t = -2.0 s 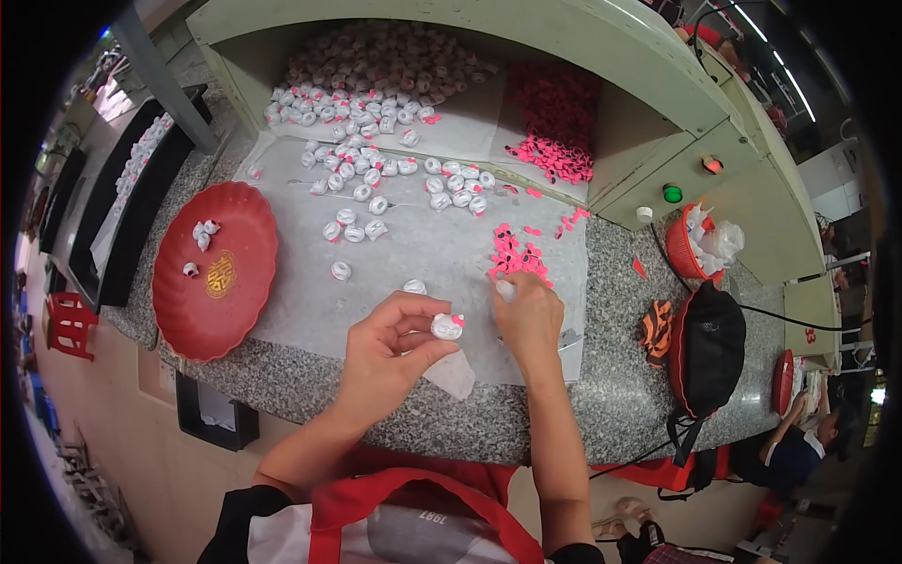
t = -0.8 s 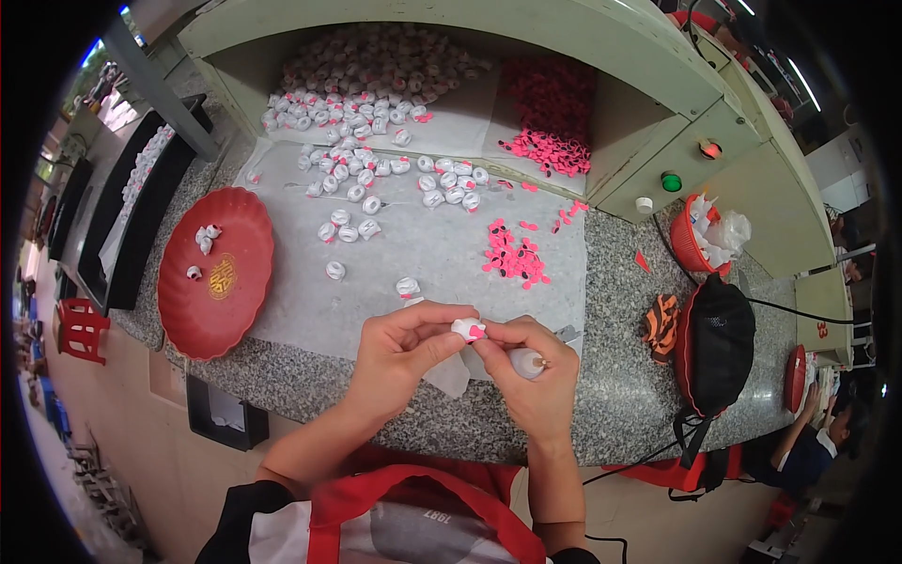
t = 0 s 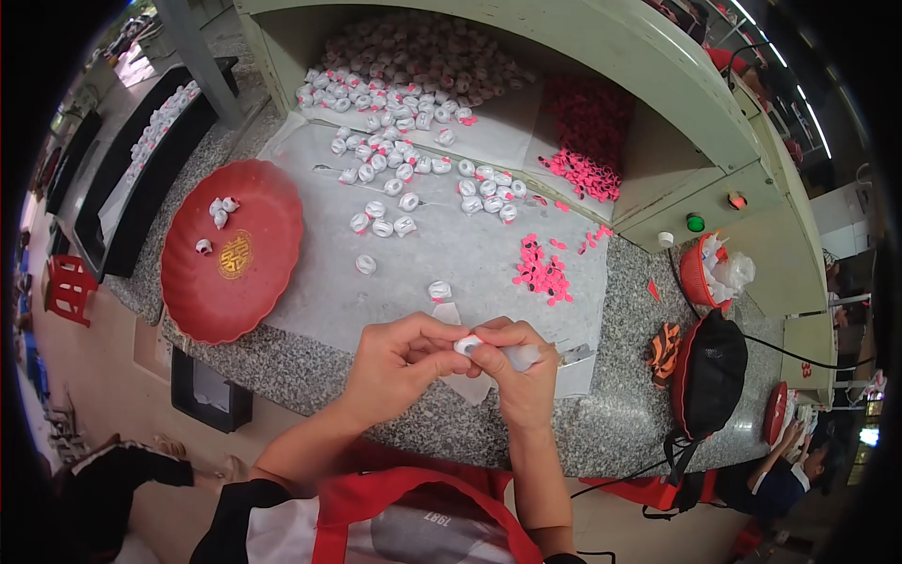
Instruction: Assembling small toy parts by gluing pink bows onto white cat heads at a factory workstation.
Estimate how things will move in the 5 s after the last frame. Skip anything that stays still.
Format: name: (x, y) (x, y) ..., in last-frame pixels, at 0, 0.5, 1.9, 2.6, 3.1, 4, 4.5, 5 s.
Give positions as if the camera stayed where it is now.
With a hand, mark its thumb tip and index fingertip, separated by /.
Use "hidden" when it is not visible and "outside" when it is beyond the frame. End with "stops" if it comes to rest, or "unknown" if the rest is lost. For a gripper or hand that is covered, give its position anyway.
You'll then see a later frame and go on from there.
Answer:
translucent glue bottle: (523, 357) (505, 352) (587, 373) (601, 400) (593, 397) (561, 415) (565, 418) (567, 421)
white toy cat head: (468, 345) (214, 194) stops
white toy cat head: (365, 264) (368, 264) (305, 241) (514, 335) (492, 323) (499, 332) stops
left hand: (459, 359)/(462, 334) (351, 269)/(355, 245) (308, 245)/(296, 218) (499, 341)/(518, 305) (486, 328)/(498, 297) (491, 352)/(499, 312) stops
right hand: (471, 348)/(479, 336) (472, 346)/(492, 320) (587, 367)/(586, 347) (605, 399)/(614, 373) (588, 401)/(604, 372) (547, 411)/(564, 389) stops

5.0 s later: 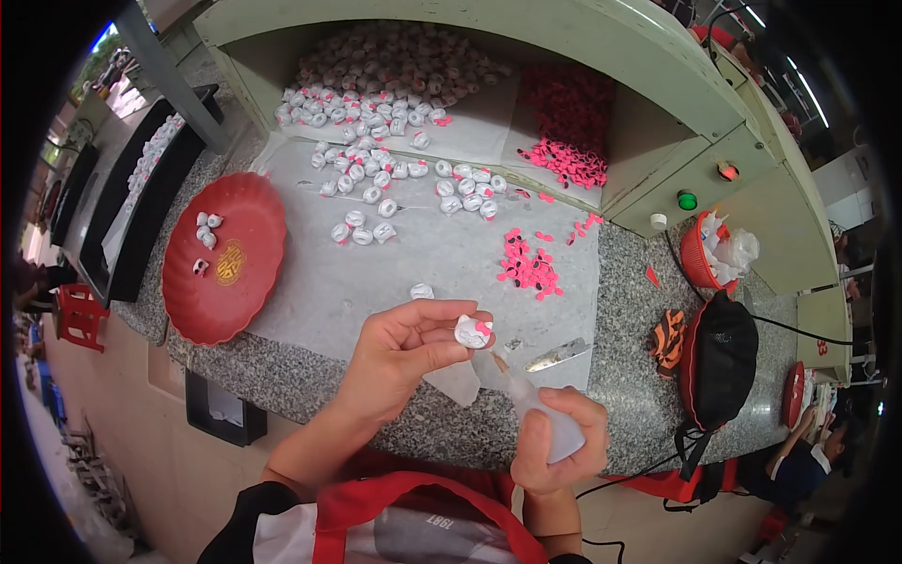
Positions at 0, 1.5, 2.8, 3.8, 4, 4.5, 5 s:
translucent glue bottle: (547, 420) (557, 352) (527, 353) (532, 363) (492, 345) (510, 357) (525, 351)
white toy cat head: (472, 331) (471, 323) (475, 333) (478, 356) (435, 334) (221, 210) (221, 210)
white toy cat head: (421, 292) (421, 292) (421, 292) (421, 292) (421, 292) (421, 292) (442, 308)
left hand: (462, 350)/(471, 303) (464, 341)/(469, 305) (465, 343)/(476, 313) (467, 366)/(470, 340) (429, 343)/(432, 324) (401, 273)/(409, 249) (425, 324)/(439, 303)
right hand: (529, 415)/(547, 392) (508, 341)/(514, 335) (479, 348)/(488, 330) (484, 362)/(493, 345) (442, 341)/(448, 329) (476, 350)/(492, 324) (501, 351)/(529, 316)

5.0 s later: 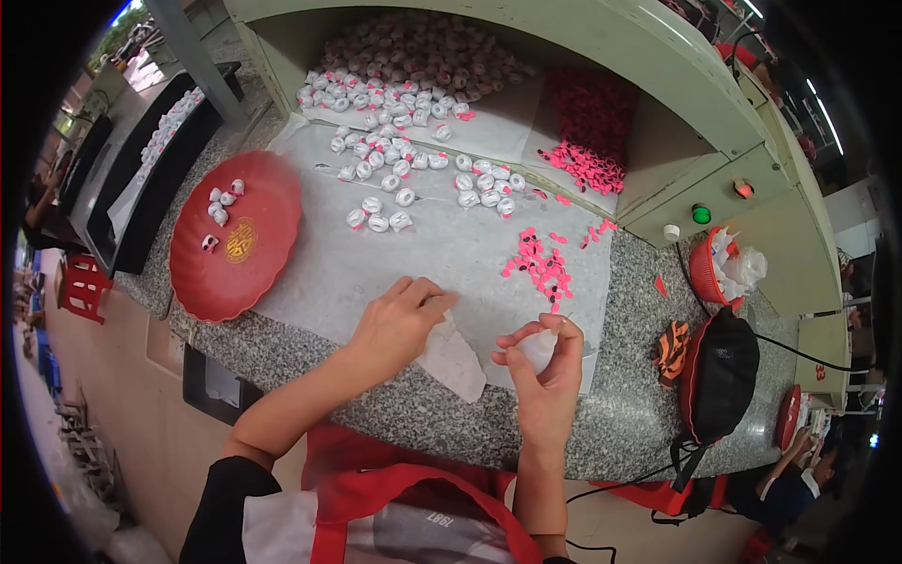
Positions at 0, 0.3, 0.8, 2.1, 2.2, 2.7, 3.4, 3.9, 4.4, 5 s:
translucent glue bottle: (536, 351) (545, 360) (558, 418) (552, 423) (550, 423) (553, 422) (566, 319) (564, 364) (562, 373) (548, 368)
white toy cat head: (456, 302) (471, 314) (496, 323) (489, 323) (490, 324) (491, 325) (486, 323) (480, 319) (502, 344) (502, 339)
left hand: (437, 317)/(453, 297) (464, 327)/(477, 292) (488, 343)/(494, 304) (478, 340)/(486, 301) (478, 340)/(486, 298) (477, 341)/(486, 298) (472, 335)/(480, 300) (471, 337)/(480, 302) (483, 362)/(503, 331) (485, 344)/(502, 320)
right hand: (512, 349)/(543, 317) (529, 368)/(550, 338) (537, 413)/(562, 390) (526, 406)/(555, 388) (526, 406)/(555, 387) (531, 410)/(550, 390) (557, 317)/(569, 307) (522, 351)/(529, 335) (511, 360)/(536, 357) (500, 356)/(512, 328)

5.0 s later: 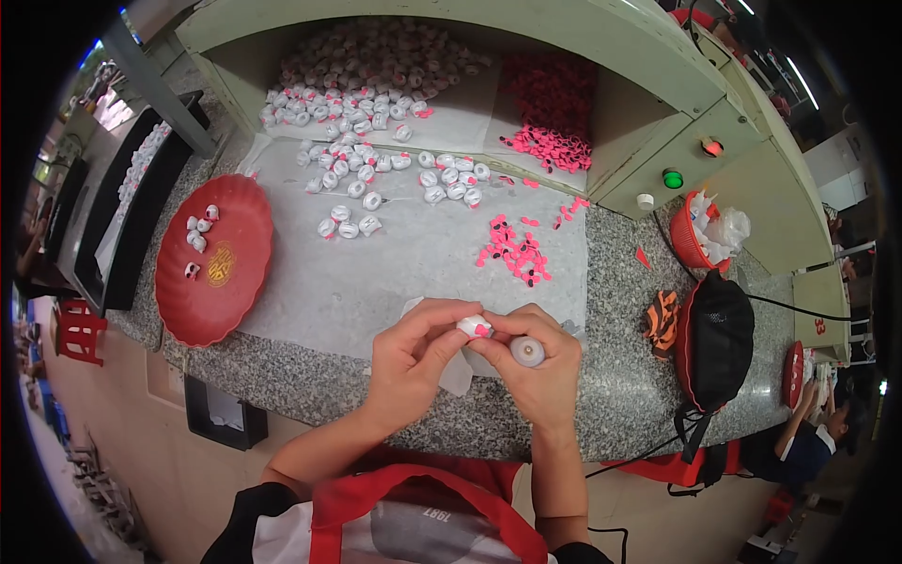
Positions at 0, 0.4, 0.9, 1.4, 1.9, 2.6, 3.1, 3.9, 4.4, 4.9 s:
translucent glue bottle: (527, 351) (517, 362) (498, 345) (480, 337) (519, 330) (536, 397) (533, 403) (545, 402) (555, 313) (564, 289)
white toy cat head: (475, 327) (474, 326) (444, 340) (210, 227) stops
white toy cat head: (369, 226) (369, 226) (369, 226) (369, 226) (414, 272) (458, 318) (456, 320) (456, 322) (451, 321) (456, 315)
left hand: (460, 335)/(474, 309) (456, 329)/(463, 300) (433, 352)/(436, 327) (329, 241)/(325, 218) (402, 267)/(415, 251) (451, 337)/(457, 292) (449, 340)/(457, 297) (449, 345)/(455, 294) (443, 341)/(451, 292) (452, 336)/(457, 292)
right hand: (478, 345)/(485, 315) (476, 343)/(485, 319) (447, 347)/(457, 333) (440, 335)/(452, 314) (502, 347)/(525, 309) (522, 388)/(537, 367) (517, 388)/(532, 371) (531, 389)/(548, 371) (545, 304)/(548, 298) (542, 282)/(549, 278)

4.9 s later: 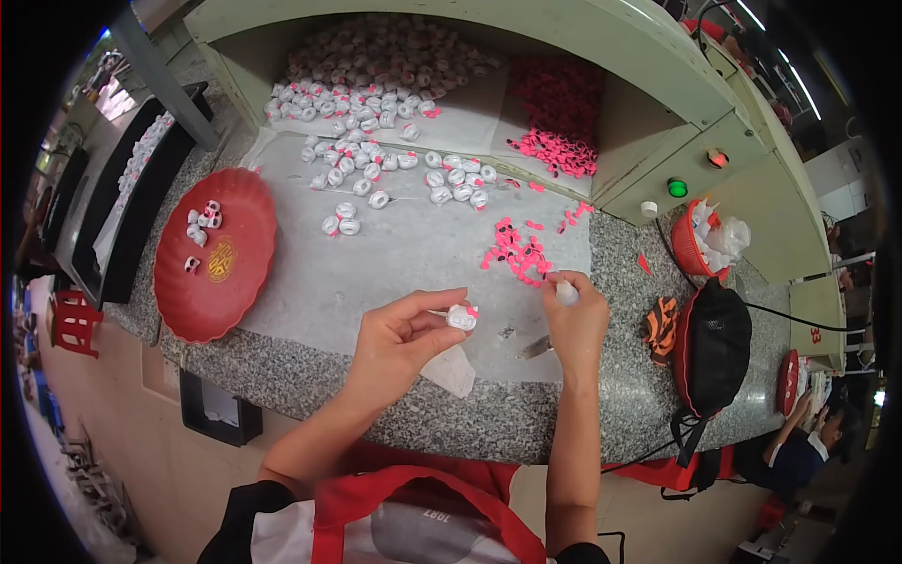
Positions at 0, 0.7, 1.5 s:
translucent glue bottle: (567, 293) (526, 353) (520, 341)
small pink and black bow piece: (544, 278) (471, 330) (471, 321)
right hand: (545, 285)/(552, 282) (473, 341)/(488, 324) (470, 332)/(478, 311)

